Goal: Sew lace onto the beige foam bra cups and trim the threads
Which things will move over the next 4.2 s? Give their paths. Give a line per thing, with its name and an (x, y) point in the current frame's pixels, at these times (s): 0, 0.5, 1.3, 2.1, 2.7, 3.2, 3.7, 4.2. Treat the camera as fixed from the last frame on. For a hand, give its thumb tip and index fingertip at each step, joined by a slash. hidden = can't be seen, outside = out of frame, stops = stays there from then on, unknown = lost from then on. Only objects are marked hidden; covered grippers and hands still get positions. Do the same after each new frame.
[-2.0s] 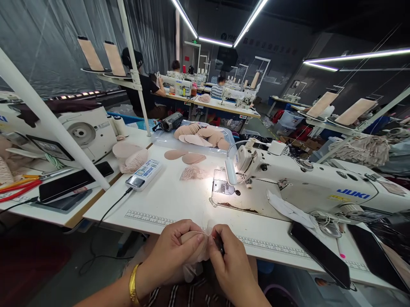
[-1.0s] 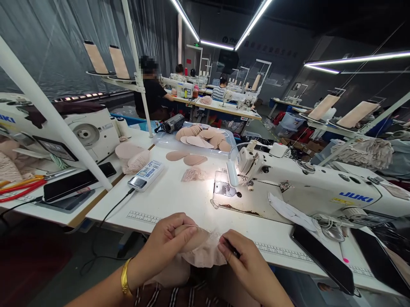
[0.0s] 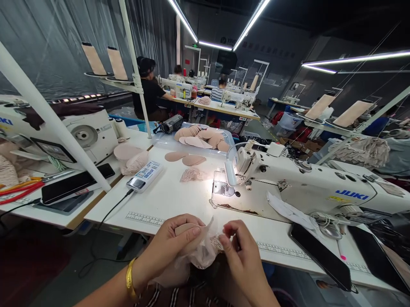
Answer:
beige foam bra cup with lace: (200, 242) (200, 244) (198, 248) (199, 247) (196, 252) (192, 271) (189, 273) (178, 257)
black thread snips: (233, 243) (233, 245) (224, 246) (229, 248) (226, 242) (228, 251) (241, 248) (219, 270)
left hand: (201, 227)/(200, 233) (201, 227)/(199, 235) (201, 233)/(199, 241) (200, 234)/(198, 241) (192, 228)/(199, 242) (209, 240)/(200, 249) (211, 243)/(207, 251) (195, 214)/(196, 224)
right hand: (224, 232)/(224, 230) (221, 236)/(218, 239) (212, 238)/(213, 243) (211, 245)/(214, 241) (218, 236)/(215, 242) (215, 248)/(216, 256) (226, 250)/(223, 257) (212, 268)/(214, 274)

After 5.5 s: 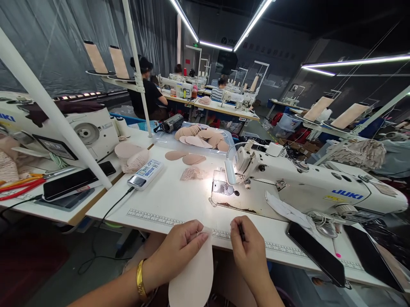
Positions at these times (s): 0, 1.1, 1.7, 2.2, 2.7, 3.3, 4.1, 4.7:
beige foam bra cup with lace: (192, 271) (193, 267) (195, 268) (195, 269) (195, 270) (210, 249) (201, 248) (195, 253)
black thread snips: (242, 233) (240, 228) (224, 237) (221, 242) (226, 243) (235, 230) (238, 249) (217, 257)
left hand: (208, 232)/(196, 245) (207, 231)/(202, 245) (208, 232)/(207, 246) (209, 233)/(213, 242) (210, 231)/(202, 246) (204, 246)/(204, 227) (205, 237)/(202, 226) (205, 238)/(203, 227)
right hand: (235, 223)/(234, 231) (240, 227)/(236, 215) (224, 232)/(217, 221) (216, 245)/(211, 228) (219, 241)/(225, 219) (229, 226)/(225, 225) (227, 240)/(224, 252) (213, 257)/(209, 246)

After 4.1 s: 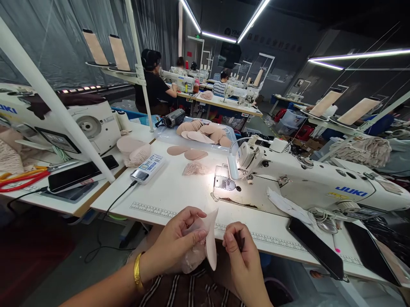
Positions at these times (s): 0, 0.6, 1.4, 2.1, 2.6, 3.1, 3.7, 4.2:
beige foam bra cup with lace: (204, 240) (197, 245) (200, 256) (194, 248) (199, 241) (200, 235) stops
black thread snips: (240, 242) (220, 249) (238, 238) (240, 237) (241, 236) (235, 240) (251, 235) (232, 244)
left hand: (208, 230)/(204, 220) (207, 230)/(205, 220) (208, 244)/(212, 230) (207, 242)/(199, 244) (207, 225)/(211, 218) (202, 223)/(209, 216) (208, 230)/(210, 217) (212, 239)/(214, 225)
right hand: (229, 233)/(226, 245) (215, 249)/(212, 239) (226, 233)/(224, 238) (231, 234)/(228, 244) (219, 230)/(219, 235) (220, 232)/(222, 221) (240, 223)/(235, 232) (222, 232)/(221, 241)

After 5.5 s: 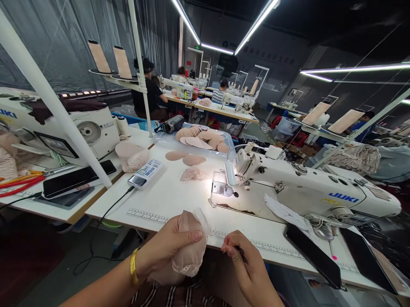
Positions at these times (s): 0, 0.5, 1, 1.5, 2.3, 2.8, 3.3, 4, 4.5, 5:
beige foam bra cup with lace: (190, 244) (200, 253) (207, 257) (198, 252) (196, 268) (196, 269) (195, 270) (194, 269) (204, 264) (195, 251)
black thread snips: (241, 252) (226, 250) (233, 243) (233, 243) (231, 266) (232, 268) hidden hidden hidden (241, 250)
left hand: (204, 234)/(203, 232) (202, 217)/(198, 233) (209, 250)/(201, 244) (207, 249)/(202, 246) (202, 259)/(213, 270) (196, 259)/(208, 271) (199, 257)/(208, 270) (197, 257)/(206, 269) (200, 252)/(206, 252) (206, 241)/(201, 233)
right hand: (233, 245)/(229, 256) (204, 251)/(207, 237) (219, 250)/(214, 249) (218, 245)/(223, 252) (216, 261)/(218, 267) (216, 260)/(220, 270) (219, 259)/(216, 267) (219, 260)/(222, 269) (194, 296)/(207, 240) (228, 239)/(226, 243)

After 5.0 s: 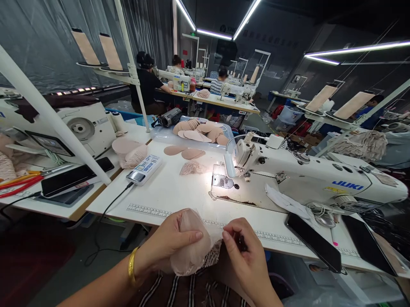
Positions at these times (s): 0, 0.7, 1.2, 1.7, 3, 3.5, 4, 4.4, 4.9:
beige foam bra cup with lace: (193, 244) (194, 246) (194, 248) (195, 246) (195, 247) (193, 262) (185, 257) stops
black thread snips: (240, 241) (242, 237) (227, 246) (232, 249) (225, 245) (230, 264) (240, 230) (226, 247) (225, 246)
left hand: (204, 234)/(200, 226) (206, 235)/(202, 229) (211, 251)/(206, 237) (207, 245)/(202, 235) (211, 241)/(211, 240) (212, 247)/(214, 246) (202, 243)/(202, 243) (204, 245)/(205, 242) (205, 248)/(209, 242)
right hand: (226, 230)/(225, 235) (229, 229)/(225, 237) (212, 238)/(215, 248) (216, 247)/(217, 239) (220, 238)/(217, 248) (218, 250)/(215, 261) (227, 225)/(223, 230) (211, 241)/(210, 247) (211, 246)/(208, 238)

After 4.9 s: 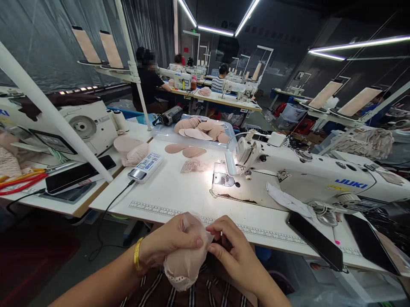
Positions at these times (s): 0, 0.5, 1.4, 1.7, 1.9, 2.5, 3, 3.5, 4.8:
beige foam bra cup with lace: (188, 253) (190, 263) (198, 242) (197, 251) (195, 256) (196, 254) (196, 255) (197, 255) (202, 248)
black thread snips: (225, 243) (228, 247) (232, 256) (237, 263) (226, 263) (232, 262) (233, 262) (228, 261) (243, 258)
left hand: (205, 245)/(209, 239) (206, 258)/(210, 250) (205, 240)/(204, 237) (198, 253)/(208, 253) (198, 254)/(208, 258) (196, 248)/(207, 251) (197, 249)/(208, 253) (200, 250)/(210, 252) (199, 239)/(209, 243)
right hand: (211, 242)/(208, 235) (213, 262)/(202, 265) (215, 250)/(216, 255) (225, 247)/(216, 245) (219, 248)/(212, 255) (226, 249)/(219, 258) (222, 250)/(215, 259) (221, 248)/(212, 255) (229, 249)/(226, 254)

